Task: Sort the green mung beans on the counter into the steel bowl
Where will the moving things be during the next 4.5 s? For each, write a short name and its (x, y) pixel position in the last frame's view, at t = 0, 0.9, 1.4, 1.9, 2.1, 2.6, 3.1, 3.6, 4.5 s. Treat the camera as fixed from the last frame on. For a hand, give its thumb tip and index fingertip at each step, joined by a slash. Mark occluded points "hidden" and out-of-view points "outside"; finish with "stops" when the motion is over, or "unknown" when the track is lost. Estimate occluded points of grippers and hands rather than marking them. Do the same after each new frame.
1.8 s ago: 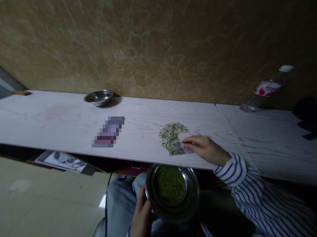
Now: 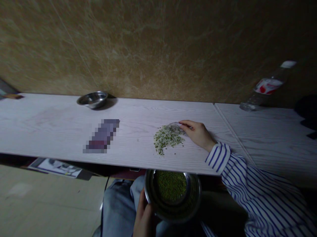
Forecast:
clear plastic protractor: (175, 128) (174, 130) (174, 133) (173, 130) (172, 133) (173, 127) (164, 128) (165, 135) (179, 142)
left hand: (154, 197)/(148, 181) (153, 198)/(148, 181) (153, 198)/(147, 182) (153, 199)/(148, 181) (154, 199)/(148, 181) (152, 200)/(146, 182) stops
right hand: (181, 126)/(177, 123) (181, 128)/(177, 126) (180, 131)/(176, 129) (180, 129)/(175, 126) (179, 131)/(174, 128) (178, 124)/(174, 121) (167, 123)/(163, 122) (168, 131)/(164, 130) (183, 140)/(179, 135)

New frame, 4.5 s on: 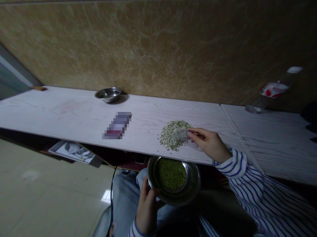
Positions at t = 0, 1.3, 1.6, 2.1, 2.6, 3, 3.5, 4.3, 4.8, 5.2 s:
large steel bowl of mung beans: (174, 179) (169, 178) (168, 177) (169, 178) (169, 178) (169, 178) (168, 178) (167, 178) stops
clear plastic protractor: (185, 136) (151, 137) (155, 142) (160, 138) (177, 143) (175, 145) stops
pile of mung beans and rice: (174, 135) (173, 142) (173, 142) (173, 142) (176, 133) stops
left hand: (157, 185)/(151, 173) (152, 188)/(148, 174) (151, 187)/(147, 174) (151, 185)/(147, 173) (152, 187)/(148, 172) (151, 186)/(147, 171) (151, 186)/(147, 172) (150, 185)/(146, 171) stops
right hand: (189, 135)/(185, 130) (152, 132)/(148, 132) (155, 137)/(152, 138) (163, 133)/(158, 134) (184, 143)/(179, 138) (183, 144)/(177, 140) stops

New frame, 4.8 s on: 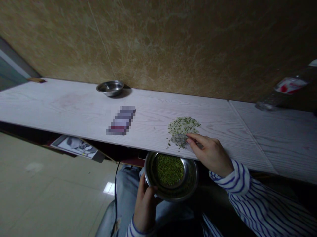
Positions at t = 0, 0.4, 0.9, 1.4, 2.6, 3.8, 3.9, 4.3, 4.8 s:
large steel bowl of mung beans: (171, 174) (171, 174) (171, 174) (170, 175) (166, 173) (159, 170) (160, 170) (163, 170) (167, 172)
clear plastic protractor: (181, 140) (181, 141) (181, 141) (181, 139) (176, 140) (157, 137) (157, 138) (159, 144) (161, 144)
left hand: (155, 181)/(149, 168) (154, 182)/(149, 168) (155, 183)/(149, 168) (153, 183)/(148, 168) (151, 181)/(146, 167) (143, 180)/(139, 165) (144, 180)/(140, 165) (147, 180)/(143, 166) (152, 179)/(147, 165)
right hand: (189, 140)/(184, 135) (190, 142)/(185, 137) (190, 141)/(184, 137) (188, 139)/(183, 134) (184, 139)/(179, 135) (162, 132)/(156, 131) (162, 133)/(156, 133) (162, 139)/(157, 140) (166, 139)/(161, 139)

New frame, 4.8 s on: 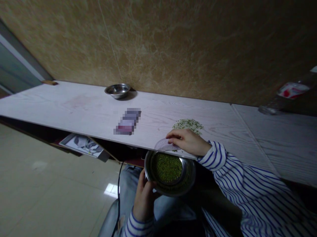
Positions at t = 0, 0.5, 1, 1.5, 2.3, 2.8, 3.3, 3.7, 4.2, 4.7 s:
large steel bowl of mung beans: (170, 172) (176, 175) stops
clear plastic protractor: (165, 145) (193, 143) (200, 147) (198, 147) (195, 150) (195, 150) (198, 147) (197, 147) (195, 147) (194, 146)
left hand: (155, 178)/(150, 165) (161, 180)/(155, 166) (162, 181)/(156, 167) (162, 181)/(157, 167) (163, 181)/(157, 167) (164, 182)/(158, 167) (162, 181)/(157, 166) stops
right hand: (169, 140)/(165, 140) (198, 141)/(193, 137) (208, 145)/(203, 141) (207, 145)/(201, 142) (203, 149)/(198, 145) (203, 149)/(198, 145) (204, 146)/(200, 142) (204, 145)/(199, 141) (201, 145)/(197, 141) (200, 145)/(195, 141)

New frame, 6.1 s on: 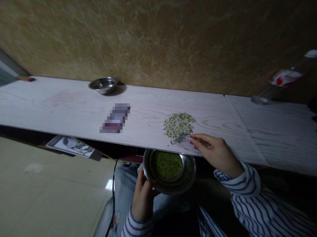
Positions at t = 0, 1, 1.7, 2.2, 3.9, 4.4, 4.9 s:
clear plastic protractor: (186, 142) (186, 141) (184, 139) (179, 141) (203, 127) (182, 123) (171, 138)
right hand: (192, 140)/(188, 137) (192, 139)/(187, 136) (190, 139)/(185, 135) (186, 140)/(181, 135) (208, 124)/(205, 122) (188, 118)/(184, 113) (179, 138)/(172, 134)

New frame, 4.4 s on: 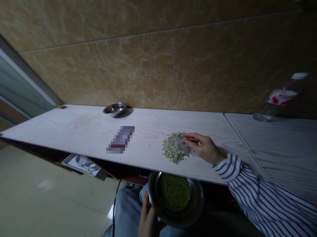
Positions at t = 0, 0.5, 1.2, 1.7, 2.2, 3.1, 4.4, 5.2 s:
clear plastic protractor: (180, 143) (170, 159) (173, 147) (175, 143) (180, 139) (178, 140) (177, 145) (157, 147)
right hand: (185, 138)/(182, 133) (177, 159)/(171, 154) (179, 147)/(173, 143) (181, 142)/(176, 137) (184, 138)/(181, 134) (183, 139)/(180, 136) (181, 146)/(177, 142) (161, 140)/(157, 141)

